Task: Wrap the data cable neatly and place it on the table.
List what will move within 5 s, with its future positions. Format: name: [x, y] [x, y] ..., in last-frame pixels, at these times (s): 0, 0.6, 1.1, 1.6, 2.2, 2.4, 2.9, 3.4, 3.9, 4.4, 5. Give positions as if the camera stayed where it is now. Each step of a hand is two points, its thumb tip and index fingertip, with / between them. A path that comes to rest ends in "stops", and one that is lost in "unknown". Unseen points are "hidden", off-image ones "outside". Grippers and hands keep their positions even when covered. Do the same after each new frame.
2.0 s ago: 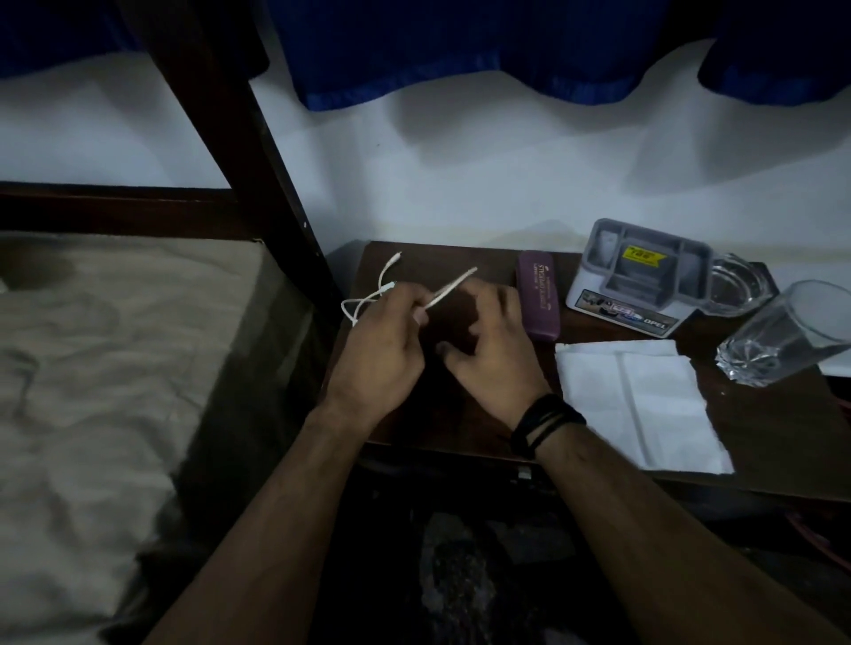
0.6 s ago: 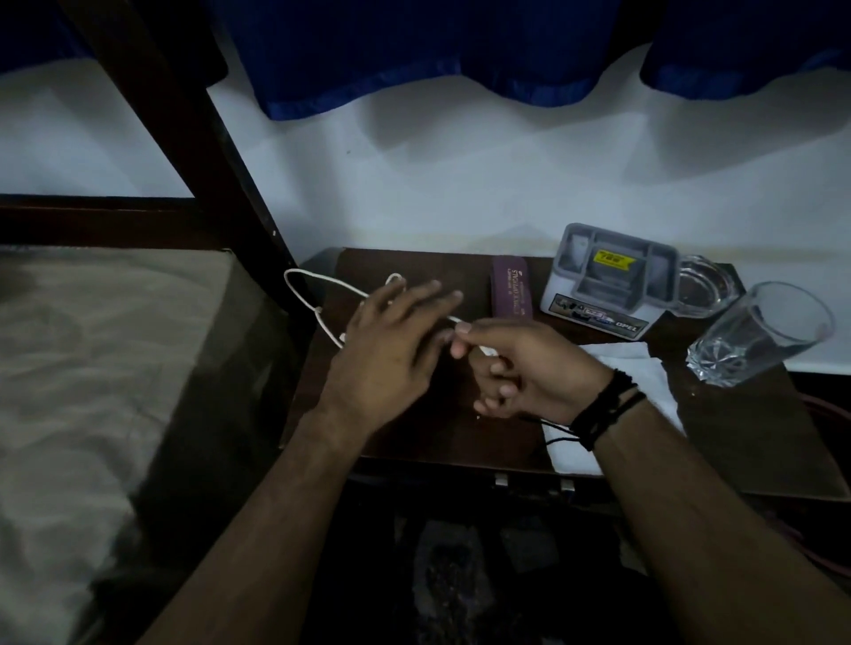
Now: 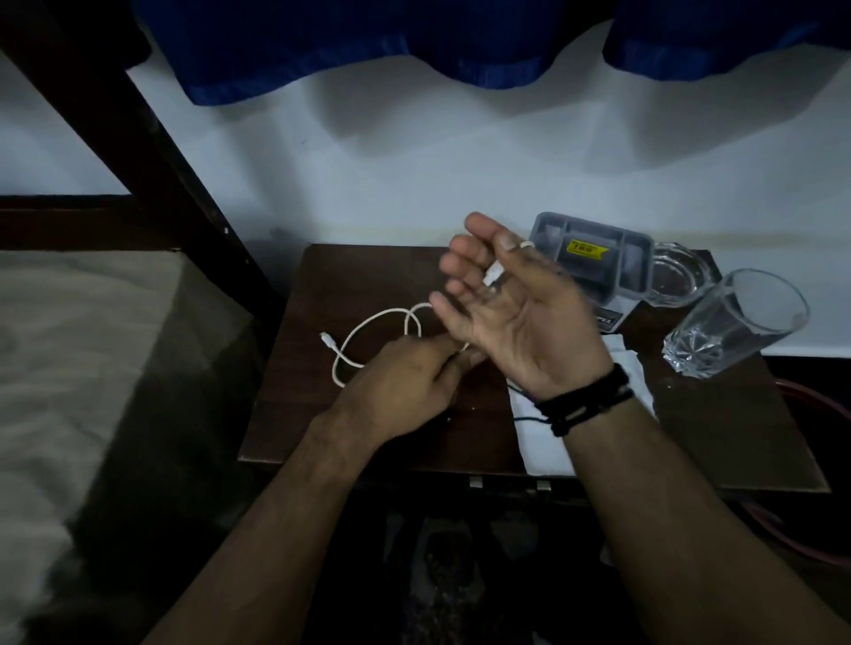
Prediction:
white data cable: [410, 317] [420, 325] [466, 314] [468, 353] [483, 340] [493, 299] [473, 366] [496, 352] [489, 312] [463, 361] [469, 315]
left hand: [472, 356]/[469, 361] [436, 326]/[440, 324] [446, 313]/[470, 326] [459, 359]/[447, 365] [444, 332]/[469, 335] [469, 342]/[480, 353] [453, 361]/[449, 366] [442, 335]/[461, 348] [461, 361]/[452, 367] [441, 336]/[434, 317] [480, 325]/[471, 295]
right hand: [485, 248]/[458, 232] [445, 314]/[459, 355] [481, 231]/[475, 278] [447, 307]/[440, 327] [459, 284]/[418, 305] [505, 233]/[474, 219] [438, 338]/[449, 377] [475, 316]/[436, 342] [464, 305]/[447, 302] [439, 324]/[435, 348] [471, 276]/[438, 273]

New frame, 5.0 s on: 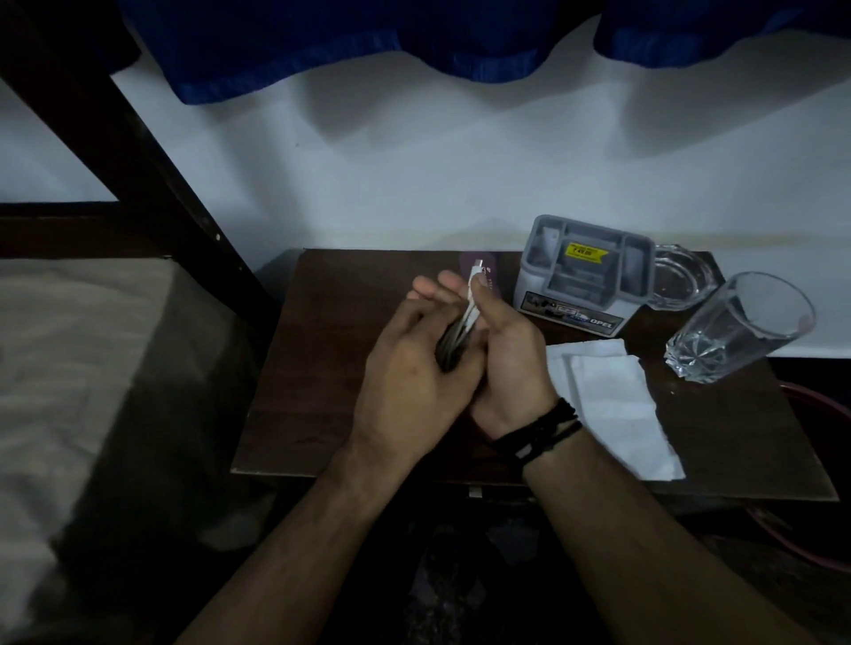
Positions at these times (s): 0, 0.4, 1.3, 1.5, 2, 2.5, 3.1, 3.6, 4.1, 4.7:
white data cable: [465, 322] [465, 328] [479, 338] [491, 332] [492, 329] [497, 324] [485, 334] [466, 322] [466, 320] [462, 328]
left hand: [477, 332]/[468, 301] [475, 340]/[475, 321] [477, 346]/[478, 356] [481, 345]/[479, 313] [482, 363]/[483, 352] [475, 335]/[473, 347] [476, 337]/[477, 330] [479, 325]/[456, 338] [478, 323]/[460, 332] [460, 325]/[451, 360]
right hand: [467, 282]/[434, 279] [462, 289]/[431, 290] [461, 296]/[430, 295] [486, 285]/[456, 284] [487, 283]/[452, 288] [499, 277]/[460, 282] [483, 290]/[440, 295] [502, 270]/[427, 299] [500, 268]/[430, 293] [460, 278]/[422, 301]

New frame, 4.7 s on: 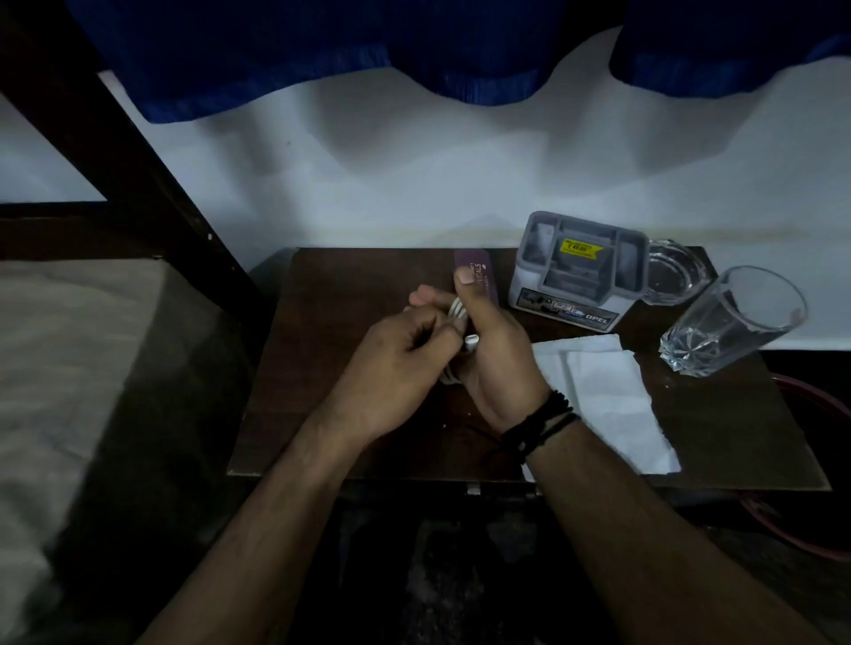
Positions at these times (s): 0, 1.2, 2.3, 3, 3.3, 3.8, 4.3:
white data cable: [459, 326] [472, 319] [473, 327] [466, 319] [446, 316] [438, 329] [440, 333]
left hand: [457, 323]/[448, 358] [465, 351]/[441, 355] [471, 350]/[459, 325] [448, 337]/[453, 319] [424, 327]/[427, 330] [414, 321]/[413, 315] [425, 320]/[422, 292]
right hand: [456, 275]/[418, 299] [468, 276]/[454, 276] [469, 280]/[458, 276] [468, 264]/[428, 306] [439, 276]/[425, 312] [459, 269]/[446, 276] [454, 295]/[438, 292]

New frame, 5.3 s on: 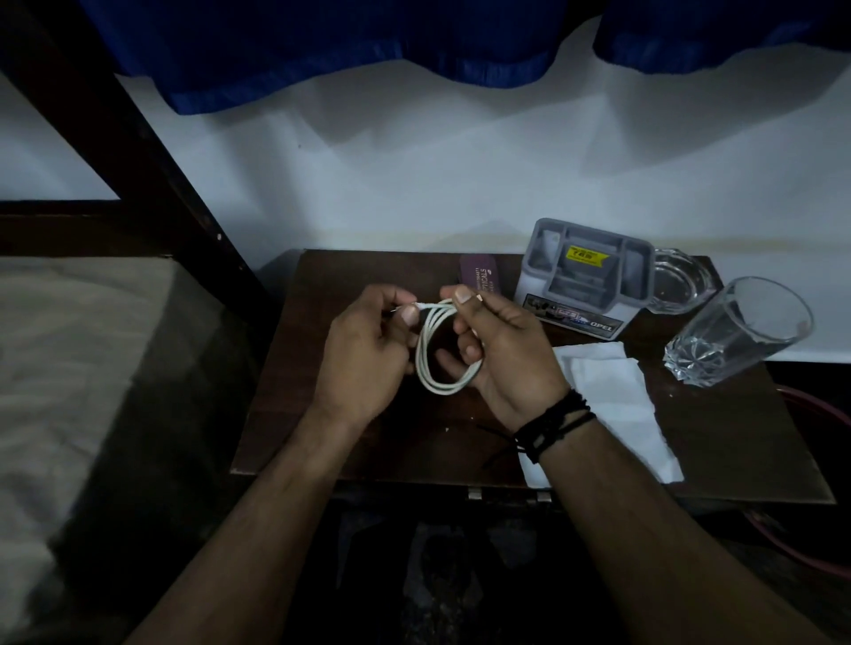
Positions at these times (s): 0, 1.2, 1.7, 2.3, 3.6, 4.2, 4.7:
white data cable: [445, 346] [453, 342] [435, 344] [427, 345] [437, 357] stops
left hand: [408, 306]/[414, 304] [444, 318]/[445, 313] [423, 318]/[432, 316] [413, 321]/[418, 335] [436, 327]/[436, 284] [428, 329]/[427, 318] [423, 323]/[416, 315]
right hand: [456, 292]/[439, 293] [468, 282]/[459, 281] [438, 321]/[439, 290] [437, 320]/[432, 285] [443, 311]/[441, 320] [445, 325]/[438, 307] [450, 323]/[445, 310]

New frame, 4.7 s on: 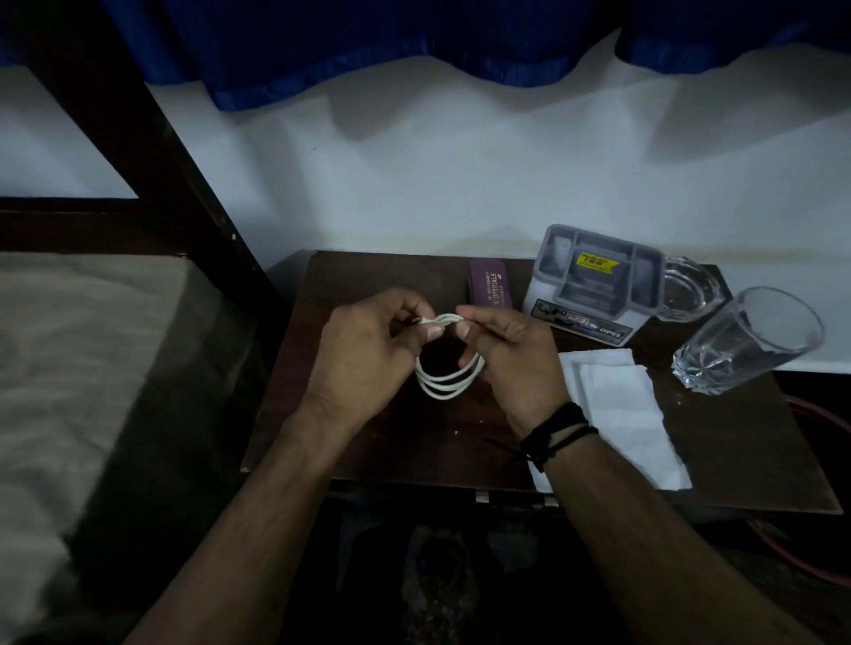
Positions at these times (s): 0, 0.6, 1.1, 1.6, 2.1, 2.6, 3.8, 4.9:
white data cable: [448, 355] [453, 335] [439, 347] [381, 331] [368, 327] [378, 332] [395, 320] [387, 317]
left hand: [436, 326]/[430, 319] [405, 301]/[400, 299] [433, 331]/[415, 319] [361, 320]/[359, 312] [351, 322]/[354, 309] [358, 316]/[369, 300] [371, 301]/[379, 299] [362, 296]/[371, 290]
right hand: [461, 326]/[457, 314] [474, 320]/[469, 307] [455, 321]/[452, 310] [394, 316]/[406, 295] [399, 295]/[386, 290] [400, 340]/[383, 329] [401, 304]/[409, 269] [426, 286]/[426, 292]

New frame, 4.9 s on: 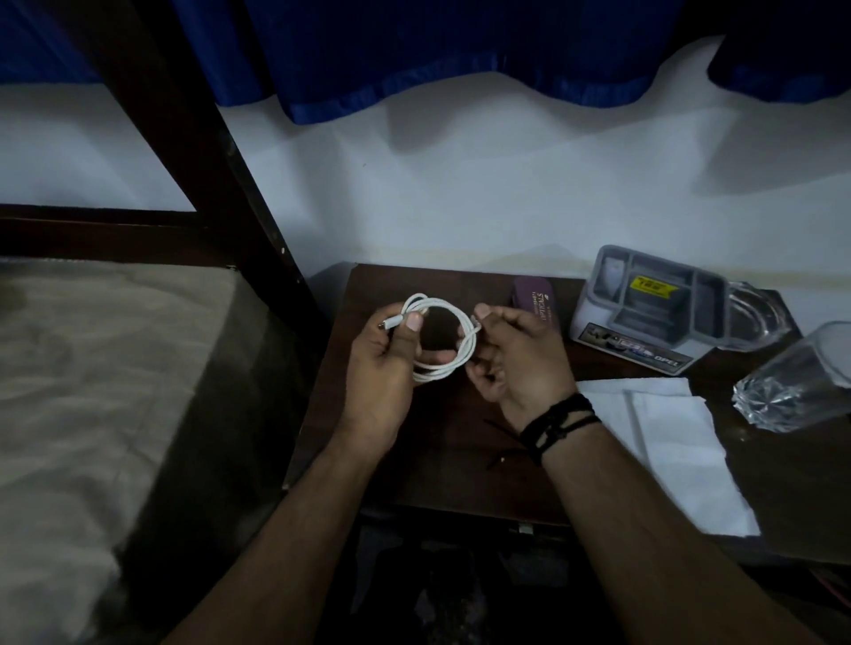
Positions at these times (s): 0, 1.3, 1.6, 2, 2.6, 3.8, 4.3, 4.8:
white data cable: [436, 338] [432, 341] [404, 331] [394, 305] [389, 304] [393, 300] [393, 300] [396, 308]
left hand: [413, 316]/[420, 310] [410, 325]/[411, 320] [381, 320]/[382, 309] [380, 295]/[377, 284] [371, 294]/[374, 280] [386, 297]/[368, 277] [389, 295]/[369, 275] [396, 316]/[375, 286]
right hand: [477, 307]/[477, 314] [441, 317]/[449, 345] [422, 315]/[416, 340] [419, 287]/[423, 295] [423, 295]/[420, 303] [403, 297]/[406, 269] [411, 294]/[422, 262] [425, 325]/[429, 280]

